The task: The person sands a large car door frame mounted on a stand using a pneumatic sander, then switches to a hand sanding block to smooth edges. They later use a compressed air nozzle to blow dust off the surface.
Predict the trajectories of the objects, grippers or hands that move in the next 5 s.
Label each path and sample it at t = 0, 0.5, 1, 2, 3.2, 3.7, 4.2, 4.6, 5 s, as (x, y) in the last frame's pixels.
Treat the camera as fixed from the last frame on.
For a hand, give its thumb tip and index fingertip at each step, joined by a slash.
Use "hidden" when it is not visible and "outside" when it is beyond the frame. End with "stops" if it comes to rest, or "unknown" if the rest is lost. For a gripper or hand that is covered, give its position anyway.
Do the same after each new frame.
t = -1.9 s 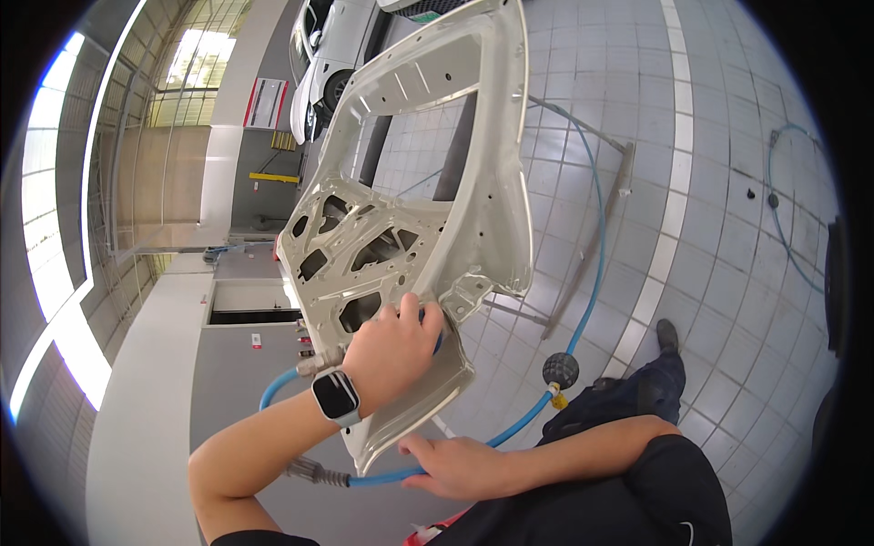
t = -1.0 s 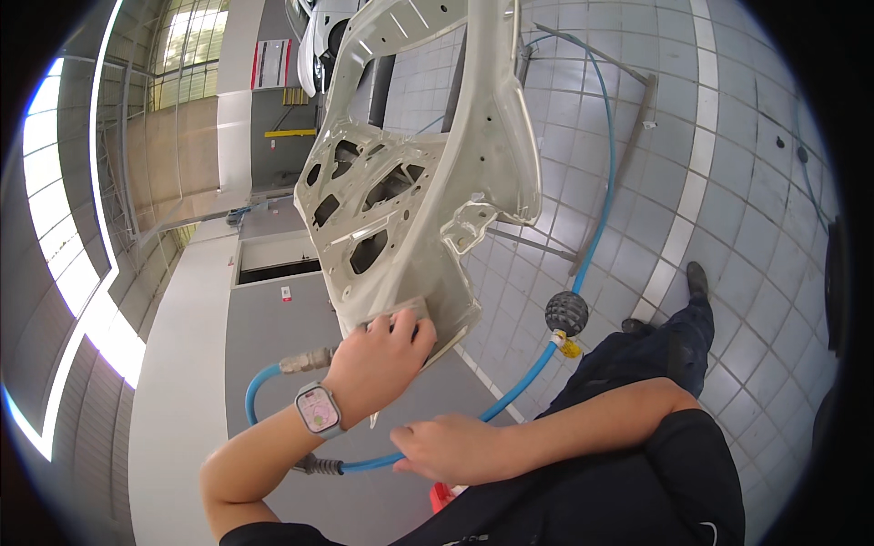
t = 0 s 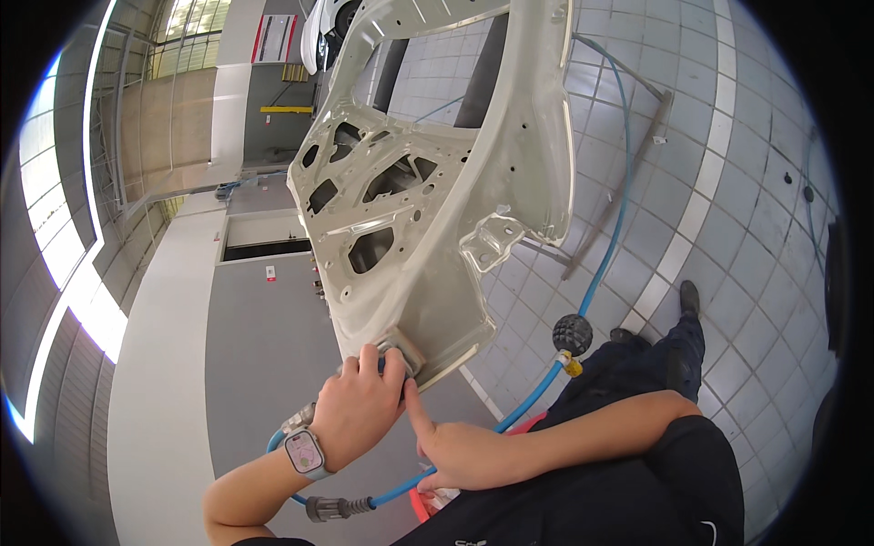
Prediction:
blue pneumatic sander: (392, 356) (419, 287) (391, 344) (358, 378) (409, 374) (459, 348) (376, 400) (362, 431) (343, 417)
blue air hose with ball joint: (407, 486) (420, 440) (399, 481) (324, 458) (391, 514) (430, 530) (419, 537) (423, 524) (380, 514)
left hand: (401, 385)/(387, 364) (422, 319)/(407, 292) (401, 379)/(406, 361) (354, 401)/(358, 401) (419, 386)/(415, 347) (470, 351)/(458, 322) (381, 405)/(374, 377) (365, 442)/(358, 413) (340, 429)/(334, 409)
right hand: (421, 488)/(414, 389) (439, 443)/(446, 315) (408, 487)/(410, 399) (357, 475)/(335, 452) (429, 520)/(403, 507) (478, 537)/(447, 525) (471, 534)/(427, 524) (466, 520)/(431, 513) (407, 523)/(387, 514)

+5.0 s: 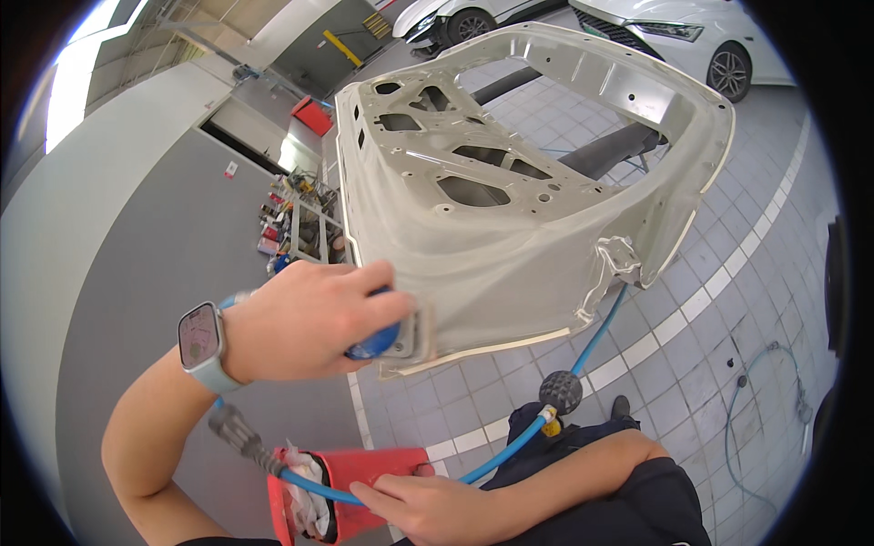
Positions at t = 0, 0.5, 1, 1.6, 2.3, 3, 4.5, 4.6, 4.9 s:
blue pneumatic sander: (391, 334) (401, 325) (397, 350) (471, 327) (580, 304) (596, 276) (585, 275) (585, 273) (590, 223)
blue air hose with ball joint: (344, 497) (259, 371) (276, 355) (307, 366) (430, 361) (395, 429) (723, 405) (724, 404) (704, 351)
left hand: (364, 351)/(388, 316) (370, 340)/(378, 343) (377, 322)/(403, 345) (448, 300)/(485, 325) (548, 295)/(577, 306) (559, 293)/(582, 280) (588, 248)/(563, 268) (589, 253)/(560, 264) (609, 264)/(611, 225)
right hand: (388, 517)/(358, 500) (265, 391)/(259, 362) (283, 381)/(284, 357) (313, 394)/(312, 361) (438, 400)/(438, 361) (427, 467)/(423, 447) (735, 389)/(717, 397) (736, 388)/(716, 395) (712, 362)/(668, 291)

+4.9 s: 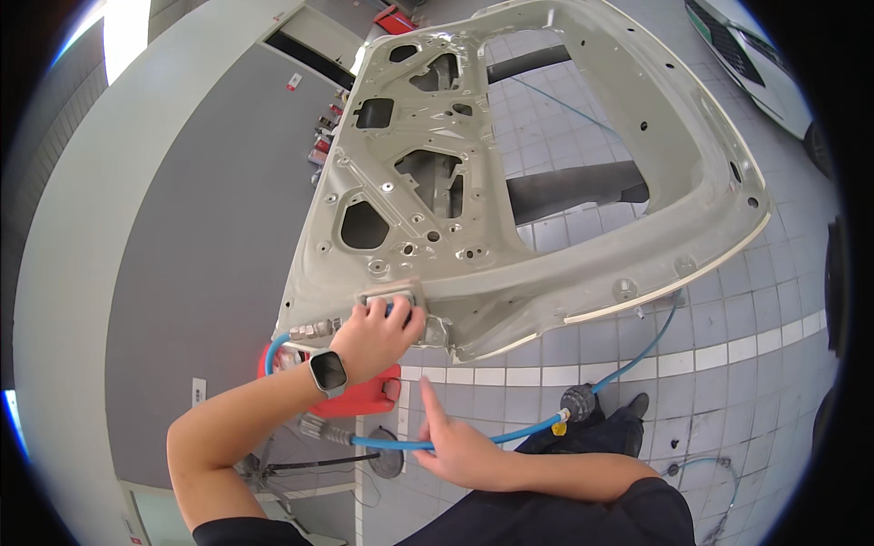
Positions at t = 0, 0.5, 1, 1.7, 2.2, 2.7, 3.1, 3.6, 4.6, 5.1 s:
blue pneumatic sander: (392, 303) (459, 305) (486, 302) (477, 312) (613, 243) (549, 259) (471, 318) (555, 307) (640, 262) (719, 223)
blue air hose with ball joint: (407, 445) (432, 411) (443, 409) (420, 415) (485, 350) (396, 382) (379, 422) (449, 449) (489, 270) (606, 232)
left hand: (398, 337)/(410, 311) (455, 342)/(472, 320) (482, 345)/(501, 321) (470, 355)/(491, 334) (590, 276)/(606, 275) (529, 295)/(553, 291) (460, 353)/(484, 343) (537, 322)/(566, 295) (605, 264)/(624, 279) (692, 218)/(714, 237)
right hand: (417, 457)/(427, 387) (434, 417)/(494, 337) (442, 415)/(514, 344) (420, 422)/(465, 357) (482, 359)/(518, 295) (415, 401)/(413, 393) (398, 436)/(403, 430) (469, 465)/(476, 456) (487, 310)/(496, 277) (604, 271)/(609, 235)

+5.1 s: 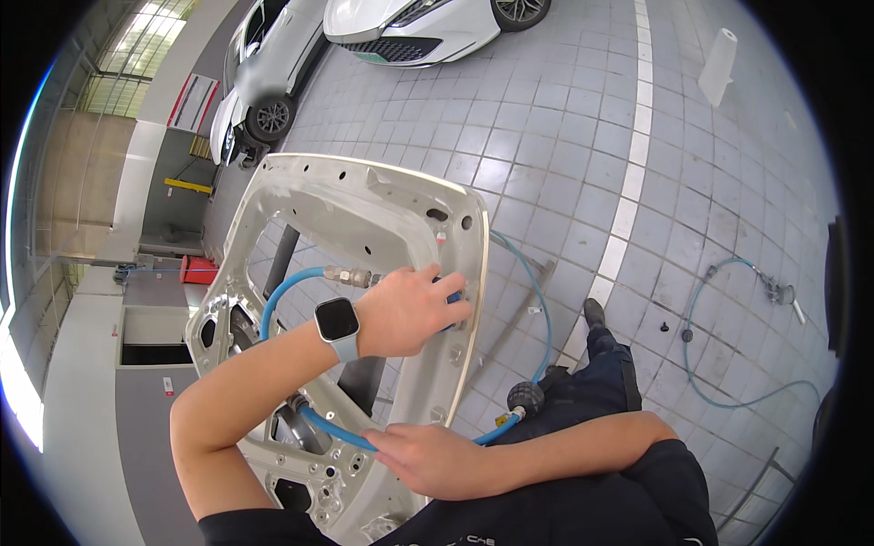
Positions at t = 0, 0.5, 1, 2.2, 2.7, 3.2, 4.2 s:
blue pneumatic sander: (448, 293) (456, 216) (440, 334) (430, 394) (422, 427) (424, 431) (427, 437)
blue air hose with ball joint: (361, 441) (372, 379) (388, 466) (442, 524) (420, 537) (412, 539) outside
left hand: (426, 321)/(453, 312) (441, 239)/(467, 218) (422, 362)/(442, 341) (437, 409)/(430, 384) (431, 441)/(425, 416) (432, 438)/(427, 412) (437, 448)/(424, 426)
right hand: (382, 462)/(365, 438) (399, 406)/(383, 379) (428, 473)/(422, 467) (481, 515)/(478, 511) (453, 531)/(454, 525) (439, 538)/(426, 534) outside/(443, 540)

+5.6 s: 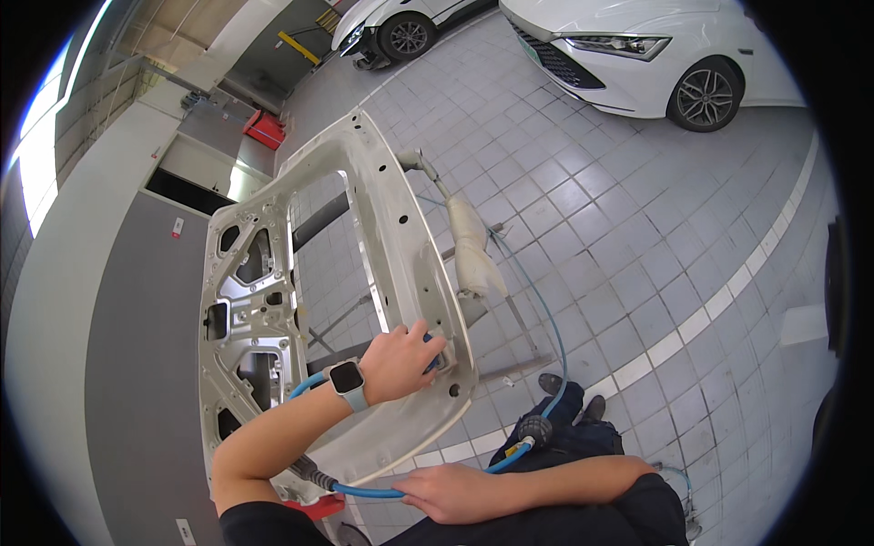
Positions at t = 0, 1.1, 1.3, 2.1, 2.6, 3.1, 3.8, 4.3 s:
blue pneumatic sander: (433, 351) (434, 339) (421, 282) (423, 284) (441, 333) (436, 279) (442, 299) (451, 329)
blue air hose with ball joint: (385, 493) (402, 471) (406, 450) (397, 410) (472, 395) (508, 289) (524, 329) (537, 319)
left hand: (431, 371)/(432, 348) (438, 353)/(433, 334) (424, 297)/(416, 282) (426, 308)/(425, 289) (444, 319)/(435, 325) (435, 270)/(425, 281) (445, 290)/(435, 299) (452, 318)/(442, 329)
right hand: (410, 504)/(409, 495) (431, 473)/(439, 470) (440, 458)/(445, 456) (423, 416)/(426, 419) (506, 366)/(489, 383) (526, 255)/(512, 278) (541, 294)/(522, 320) (549, 281)/(529, 310)

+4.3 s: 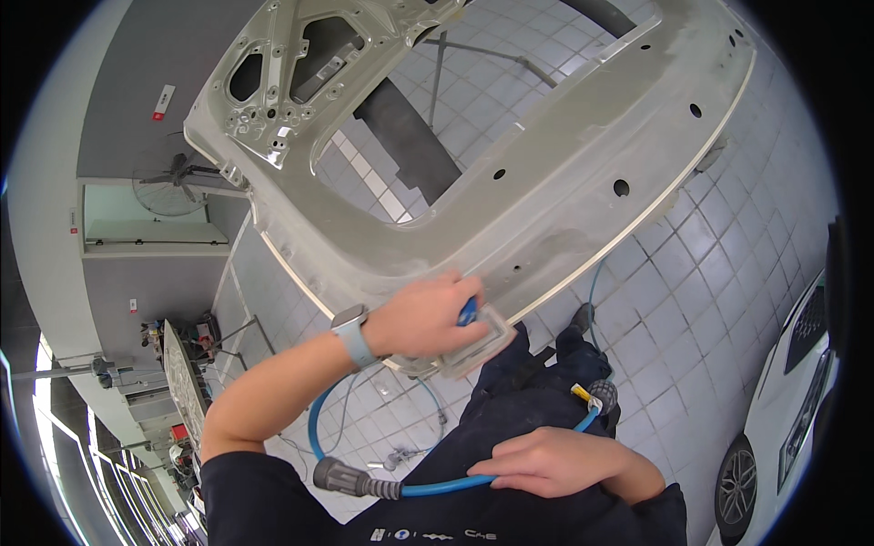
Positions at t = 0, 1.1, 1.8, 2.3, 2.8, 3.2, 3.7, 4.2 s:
blue pneumatic sander: (472, 328) (446, 310) (411, 312) (363, 299) (377, 308) (386, 310) (364, 311) (311, 363)
blue air hose with ball joint: (456, 485) (444, 480) (347, 429) (348, 430) (371, 436) (388, 441) (441, 435) (444, 428)
left hand: (484, 329)/(474, 304) (449, 339)/(457, 319) (390, 326)/(411, 329) (359, 321)/(373, 314) (377, 332)/(392, 323) (390, 338)/(405, 326) (376, 323)/(354, 298) (316, 365)/(287, 353)
right hand: (499, 488)/(470, 472) (476, 486)/(463, 477) (365, 449)/(360, 436) (369, 445)/(369, 436) (394, 448)/(385, 438) (414, 451)/(404, 440) (456, 445)/(464, 430) (451, 424)/(465, 413)

